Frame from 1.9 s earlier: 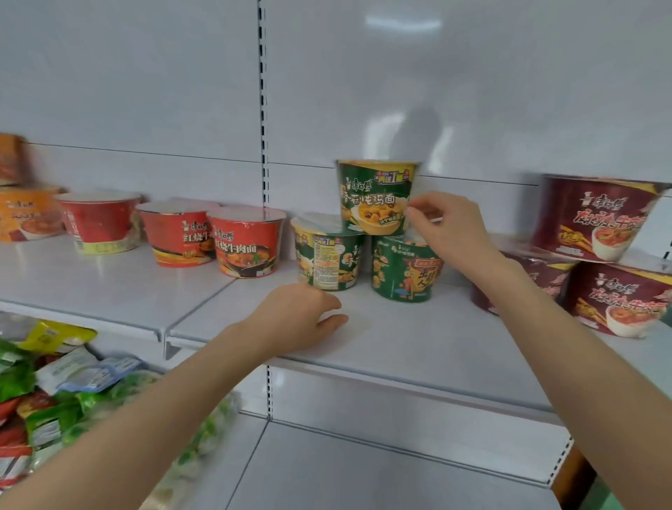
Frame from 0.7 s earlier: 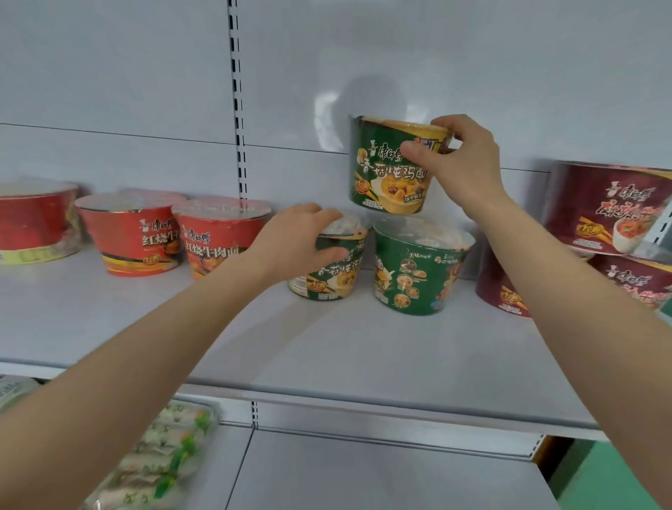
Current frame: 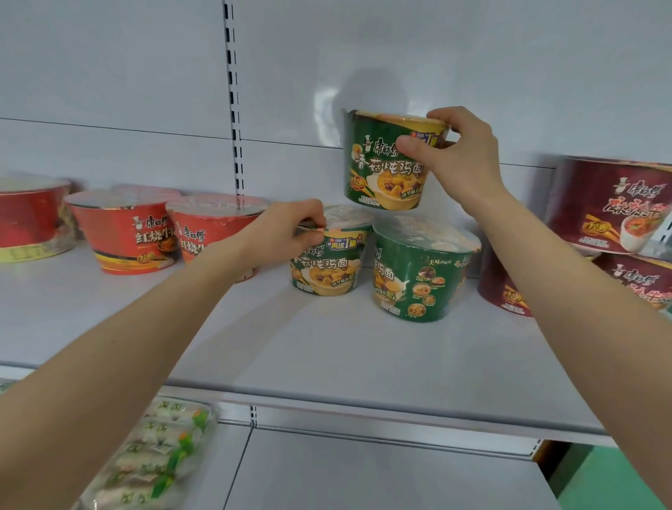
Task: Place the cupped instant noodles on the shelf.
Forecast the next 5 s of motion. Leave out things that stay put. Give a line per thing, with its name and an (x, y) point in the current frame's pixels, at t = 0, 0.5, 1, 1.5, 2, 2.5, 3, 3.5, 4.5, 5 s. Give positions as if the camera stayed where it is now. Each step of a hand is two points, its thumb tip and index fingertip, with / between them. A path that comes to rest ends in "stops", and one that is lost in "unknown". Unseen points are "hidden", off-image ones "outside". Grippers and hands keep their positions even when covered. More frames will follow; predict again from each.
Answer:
green noodle cup: (394, 161) (377, 162) (354, 161) (355, 152) (361, 154) (363, 155) (382, 159) (385, 179) (379, 184) (379, 184)
left hand: (319, 237)/(322, 228) (386, 180)/(338, 134) (361, 175)/(320, 138) (367, 171)/(323, 137) (369, 170)/(327, 136) (371, 172)/(329, 137) (387, 181)/(352, 154) (378, 335)/(373, 308) (373, 343)/(375, 314) (326, 319)/(323, 313)
right hand: (399, 133)/(426, 111) (397, 133)/(421, 105) (413, 247)/(405, 224) (439, 254)/(421, 236) (438, 246)/(417, 233) (439, 250)/(419, 233) (413, 118)/(415, 98) (406, 153)/(416, 135) (420, 156)/(435, 124) (334, 142)/(325, 138)

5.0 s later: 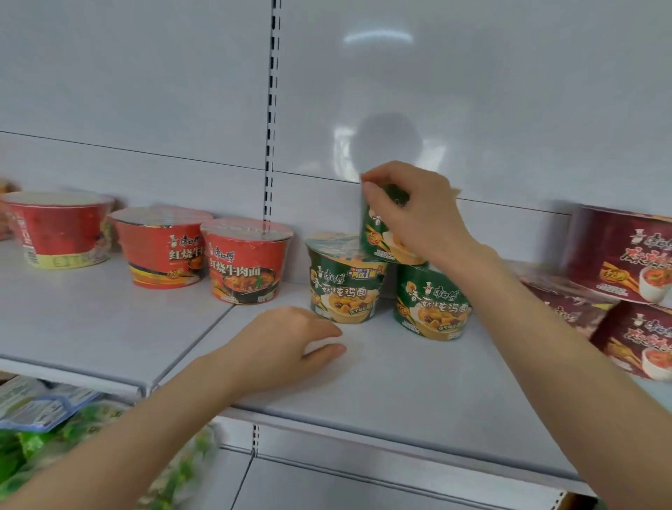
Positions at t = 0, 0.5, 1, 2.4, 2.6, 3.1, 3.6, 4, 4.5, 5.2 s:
red noodle cup: (247, 262) (247, 262) (247, 262) (247, 262) (247, 262) (247, 262) (247, 262) (238, 261) (232, 260) (210, 256)
left hand: (348, 346)/(342, 340) (88, 304)/(143, 294) (63, 313)/(121, 318) (92, 317)/(119, 316) (100, 317)/(121, 314) (100, 317)/(123, 313) (94, 318)/(121, 316) (80, 315)/(121, 315) (100, 319)/(122, 315) (17, 283)/(46, 281)
right hand: (367, 181)/(357, 177) (195, 174)/(199, 168) (191, 219)/(211, 204) (141, 237)/(145, 219) (130, 239)/(145, 219) (127, 230)/(152, 219) (189, 218)/(207, 206) (212, 239)/(222, 227) (211, 241)/(223, 225) (86, 185)/(106, 180)

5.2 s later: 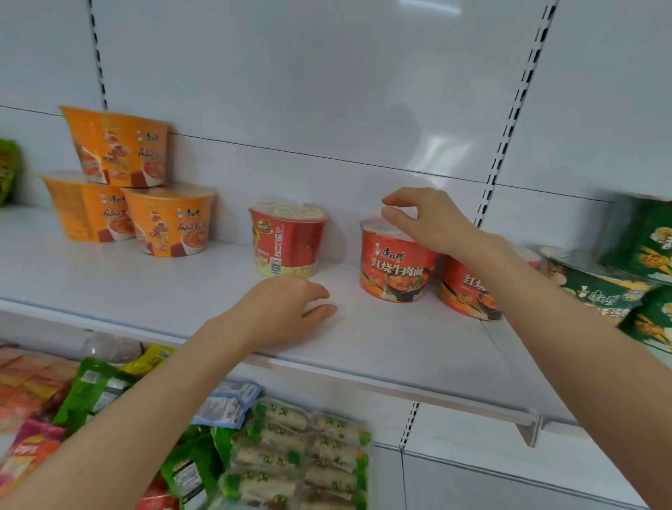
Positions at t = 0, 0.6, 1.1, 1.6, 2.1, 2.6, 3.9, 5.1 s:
red and yellow noodle cup: (287, 240) (277, 241) stops
orange noodle cup: (119, 148) (119, 148) (119, 148) (119, 148) (119, 148) (119, 148) (153, 158) (165, 138)
orange noodle cup: (88, 208) (88, 208) (88, 208) (88, 208) (88, 208) (88, 208) (101, 211) (75, 202)
left hand: (341, 304)/(327, 298) (229, 290)/(205, 304) (228, 288)/(206, 303) (229, 288)/(228, 296) (228, 289)/(223, 297) (219, 278)/(219, 279) (71, 201)/(63, 162) (58, 189)/(78, 180)
right hand: (383, 206)/(380, 199) (243, 215)/(269, 216) (266, 225)/(266, 208) (279, 221)/(278, 211) (277, 222)/(277, 212) (274, 177)/(275, 180) (71, 126)/(120, 105) (92, 104)/(129, 92)

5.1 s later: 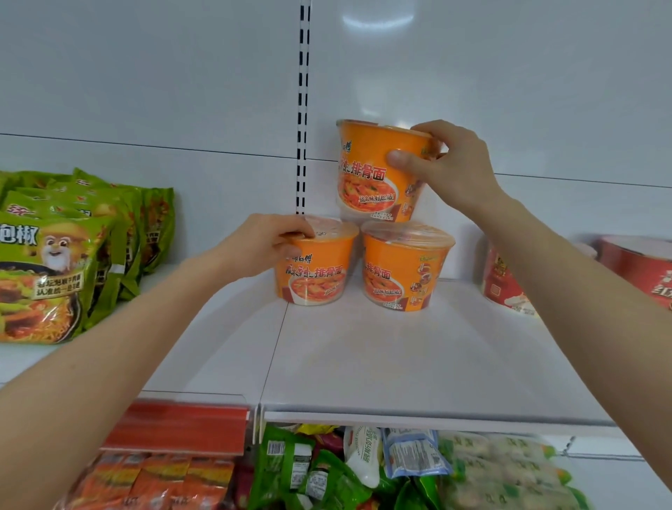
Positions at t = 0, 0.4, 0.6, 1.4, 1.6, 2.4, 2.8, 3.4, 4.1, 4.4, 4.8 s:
orange noodle cup: (382, 171) (377, 172) (360, 169) (332, 155) (336, 156) (346, 162) (345, 162) (347, 169) (370, 167) (369, 195) (366, 195)
left hand: (295, 249)/(309, 234) (297, 250)/(307, 230) (347, 195)/(298, 150) (347, 169)/(304, 131) (349, 169)/(304, 131) (360, 173)/(314, 136) (358, 172)/(313, 136) (360, 180)/(316, 140) (405, 198)/(333, 153) (399, 363)/(400, 320) (395, 372)/(396, 333)
right hand: (391, 147)/(407, 127) (385, 146)/(402, 127) (371, 140)/(386, 119) (441, 259)/(415, 247) (451, 249)/(420, 239) (424, 252)/(402, 236) (423, 252)/(400, 236) (435, 212)/(416, 184) (385, 137)/(402, 122) (384, 168)/(396, 145) (380, 171)/(395, 149)

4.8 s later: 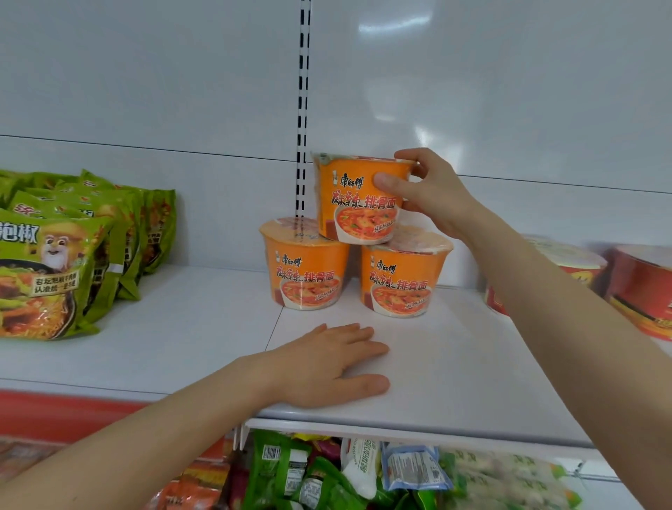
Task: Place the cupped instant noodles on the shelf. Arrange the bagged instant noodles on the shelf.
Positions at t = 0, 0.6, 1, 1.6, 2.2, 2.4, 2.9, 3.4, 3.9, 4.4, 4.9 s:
left hand: (384, 382)/(390, 341) (384, 381)/(391, 341) (393, 386)/(388, 342) (212, 398)/(209, 377) unknown
right hand: (376, 175)/(394, 153) (367, 174)/(391, 151) (418, 153)/(426, 139) (214, 193)/(214, 186) outside outside outside outside outside outside outside

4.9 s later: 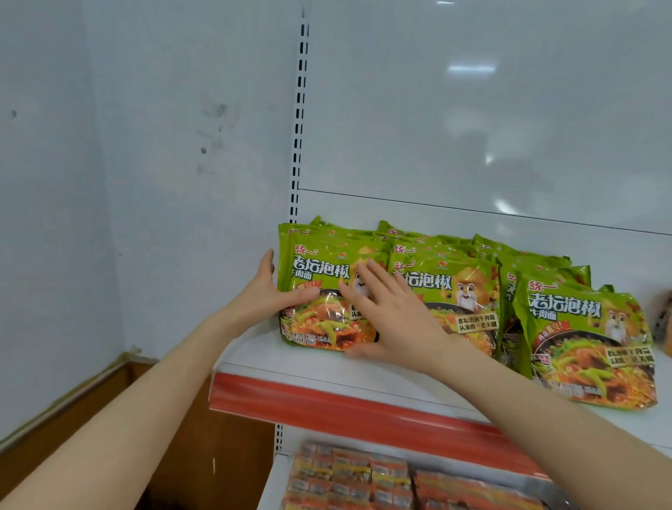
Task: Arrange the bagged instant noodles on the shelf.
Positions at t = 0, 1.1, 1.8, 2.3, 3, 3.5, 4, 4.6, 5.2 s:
green noodle bag: (588, 341) (588, 341) (588, 341) (588, 341) (588, 341) (581, 342) (557, 323) (552, 323) (538, 322)
left hand: (327, 297)/(282, 246) (336, 287)/(314, 238) (326, 317)/(317, 255) (339, 322)/(319, 235) (419, 340)/(422, 275) (476, 344)/(482, 280) (518, 357)/(521, 286) (544, 371)/(528, 291) (537, 366)/(552, 294)
right hand: (339, 346)/(335, 274) (358, 359)/(355, 291) (359, 359)/(354, 292) (410, 328)/(406, 262) (450, 356)/(438, 293) (552, 384)/(539, 297) (547, 389)/(537, 310) (567, 335)/(578, 271) (567, 252)/(561, 243)

